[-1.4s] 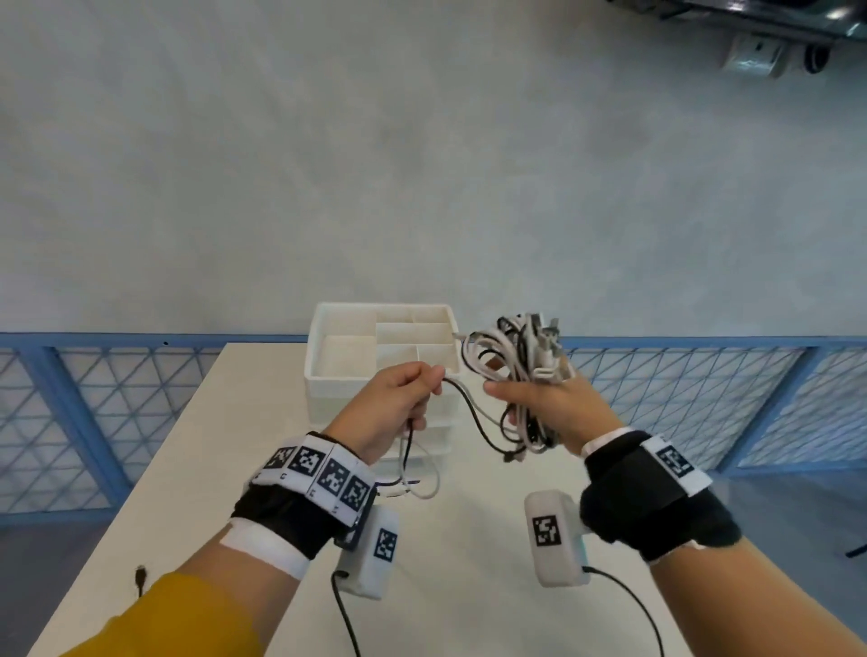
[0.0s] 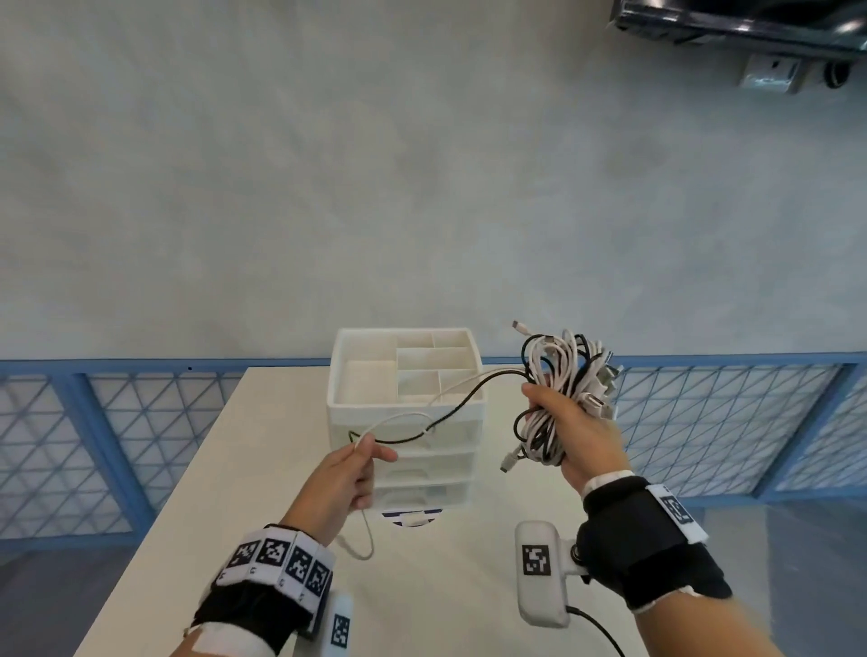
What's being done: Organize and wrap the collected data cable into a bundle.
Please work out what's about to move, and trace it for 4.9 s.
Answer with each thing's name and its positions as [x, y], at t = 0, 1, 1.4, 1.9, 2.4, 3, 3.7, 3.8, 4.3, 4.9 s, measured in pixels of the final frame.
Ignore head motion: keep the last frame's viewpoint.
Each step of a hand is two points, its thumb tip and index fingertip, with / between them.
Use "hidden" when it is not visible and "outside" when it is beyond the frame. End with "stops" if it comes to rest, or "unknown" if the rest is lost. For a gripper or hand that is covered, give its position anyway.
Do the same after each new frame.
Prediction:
bundle of black and white cables: [562, 387] [574, 373] [618, 339] [567, 346] [529, 393] [508, 377] [526, 389] [514, 404] [499, 422] [528, 393]
left hand: [371, 427]/[396, 454] [384, 439]/[392, 453] [315, 542]/[310, 553] [491, 413]/[431, 322] [476, 323]/[484, 328] [485, 397]/[456, 360] [442, 385]/[418, 418] [452, 380]/[431, 413] [452, 369]/[459, 382] [434, 464]/[450, 544]
right hand: [524, 386]/[534, 390] [529, 371]/[546, 371] [570, 334]/[591, 339] [525, 352]/[547, 358] [479, 404]/[486, 407] [463, 399]/[460, 385] [480, 409]/[486, 381] [466, 424]/[468, 387] [461, 450]/[454, 413] [499, 418]/[491, 397]

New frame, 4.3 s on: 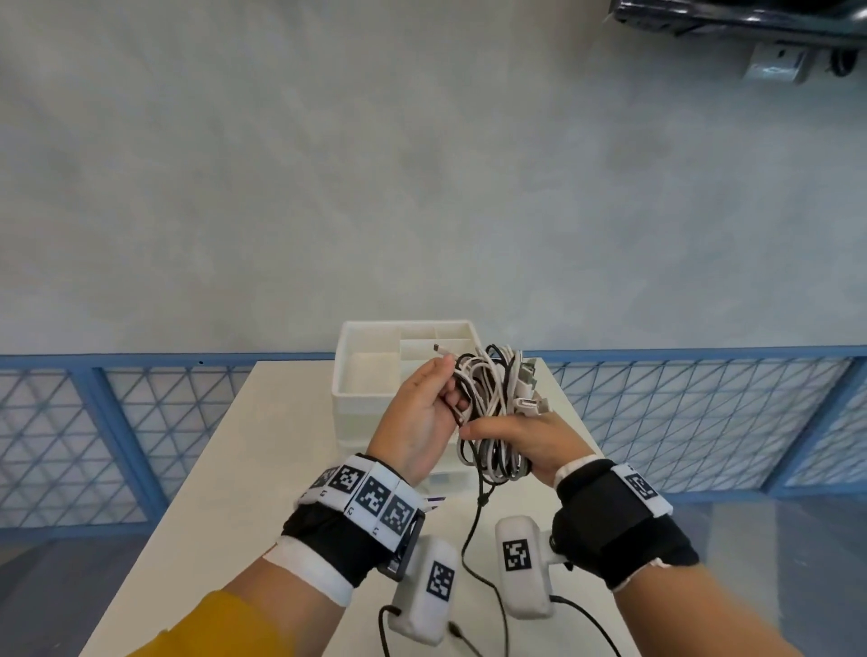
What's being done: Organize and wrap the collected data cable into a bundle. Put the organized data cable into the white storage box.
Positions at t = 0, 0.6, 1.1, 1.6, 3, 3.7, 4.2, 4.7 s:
bundle of black and white cables: [496, 406] [525, 379] [553, 410] [529, 453] [527, 449] [441, 367] [419, 445] [433, 456]
translucent white plastic drawer: [362, 428] [362, 428] [362, 428] [362, 428] [417, 425] [406, 470] stops
left hand: [451, 356]/[458, 368] [435, 449]/[450, 526] [442, 469]/[457, 459] [496, 465]/[500, 456] [415, 450]/[413, 441] [425, 541]/[434, 514] [430, 534]/[413, 435] [420, 497]/[413, 411]
right hand: [460, 433]/[453, 398] [497, 403]/[489, 384] [518, 438]/[517, 416] [491, 467]/[487, 452] [503, 464]/[506, 454] [438, 388]/[435, 365] [412, 477]/[412, 464] [411, 471]/[405, 446]

